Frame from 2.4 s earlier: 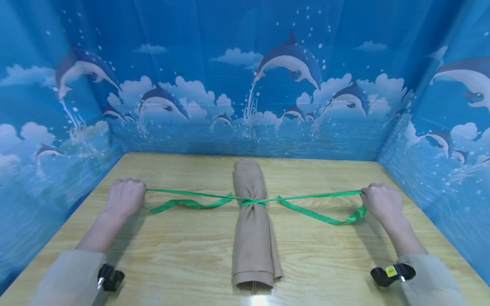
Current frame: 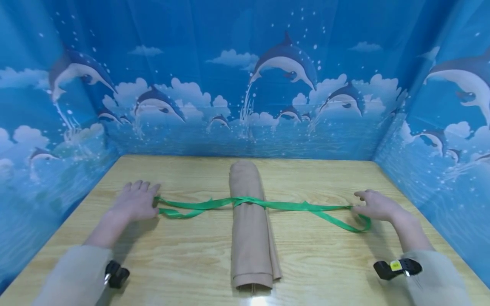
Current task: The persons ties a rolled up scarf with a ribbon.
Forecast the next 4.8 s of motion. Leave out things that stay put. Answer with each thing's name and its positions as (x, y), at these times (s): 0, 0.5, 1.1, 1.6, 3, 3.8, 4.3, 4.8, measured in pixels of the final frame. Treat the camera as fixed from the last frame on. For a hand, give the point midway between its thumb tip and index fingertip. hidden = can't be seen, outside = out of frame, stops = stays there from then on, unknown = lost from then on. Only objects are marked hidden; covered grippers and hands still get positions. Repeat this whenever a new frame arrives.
left hand: (159, 197) (211, 196) (231, 202) (213, 205) (204, 202) (213, 175) (217, 170) (219, 170)
right hand: (352, 202) (311, 196) (278, 204) (285, 205) (296, 195) (294, 181) (290, 168) (285, 163)

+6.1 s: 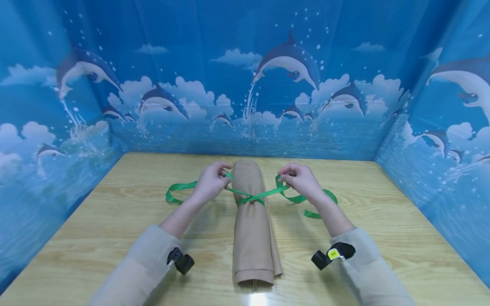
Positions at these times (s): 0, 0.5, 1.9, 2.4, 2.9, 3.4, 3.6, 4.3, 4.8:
left hand: (231, 173) (240, 174) (260, 170) (264, 169) (262, 170) (258, 168) stops
right hand: (279, 175) (273, 182) (263, 177) (260, 171) stops

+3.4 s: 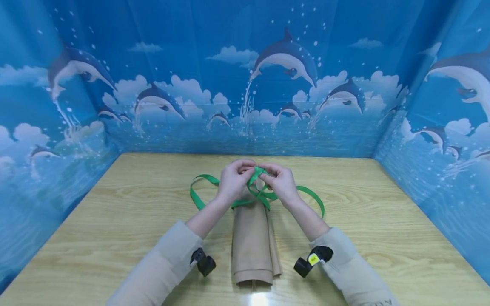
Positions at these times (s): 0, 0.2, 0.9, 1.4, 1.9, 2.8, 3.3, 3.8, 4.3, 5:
green satin ribbon: (259, 196) (259, 196) (259, 195) (258, 195) (257, 194) (257, 193) (257, 192) (257, 193) (256, 191) (254, 187)
right hand: (257, 170) (257, 170) (257, 168) (257, 170) (257, 171) (257, 169) (255, 181) stops

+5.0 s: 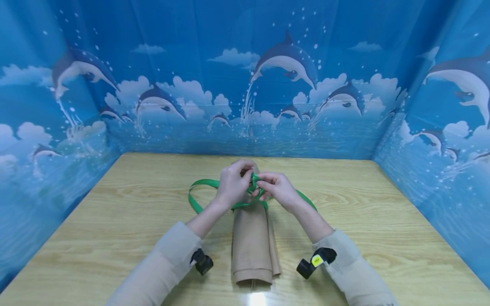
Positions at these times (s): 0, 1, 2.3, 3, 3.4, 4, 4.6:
right hand: (253, 181) (254, 182) (251, 188) (251, 185) (250, 188) (256, 186) (256, 190)

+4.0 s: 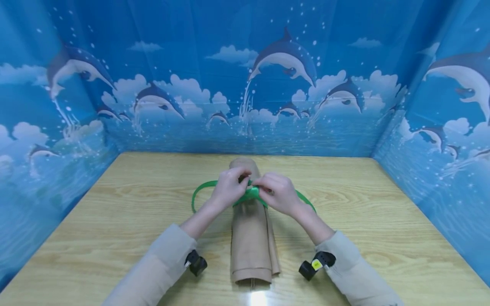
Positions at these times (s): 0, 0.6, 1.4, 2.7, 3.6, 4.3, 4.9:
left hand: (249, 176) (248, 176) (244, 177) (236, 174) (236, 173) (219, 178) (211, 180)
right hand: (255, 185) (255, 189) (264, 193) (300, 186) (320, 187) (332, 187) (335, 188)

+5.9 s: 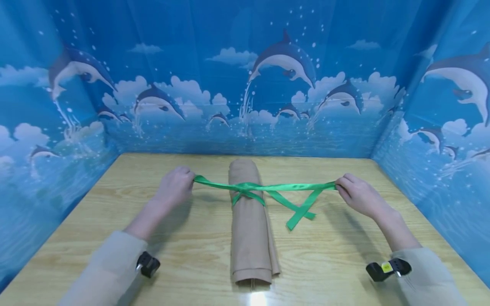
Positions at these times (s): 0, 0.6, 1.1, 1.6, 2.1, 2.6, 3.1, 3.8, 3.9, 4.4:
green satin ribbon: (248, 188) (249, 190) (249, 194) (252, 197) (252, 198) (251, 199) (250, 198) (247, 199) stops
left hand: (188, 182) (184, 189) (183, 193) (179, 197) (171, 201) (174, 199) (162, 198) (136, 203) (135, 204) (165, 197)
right hand: (336, 189) (341, 192) (347, 194) (351, 196) (352, 197) (353, 200) (356, 202) (370, 201) (368, 203) (348, 201)

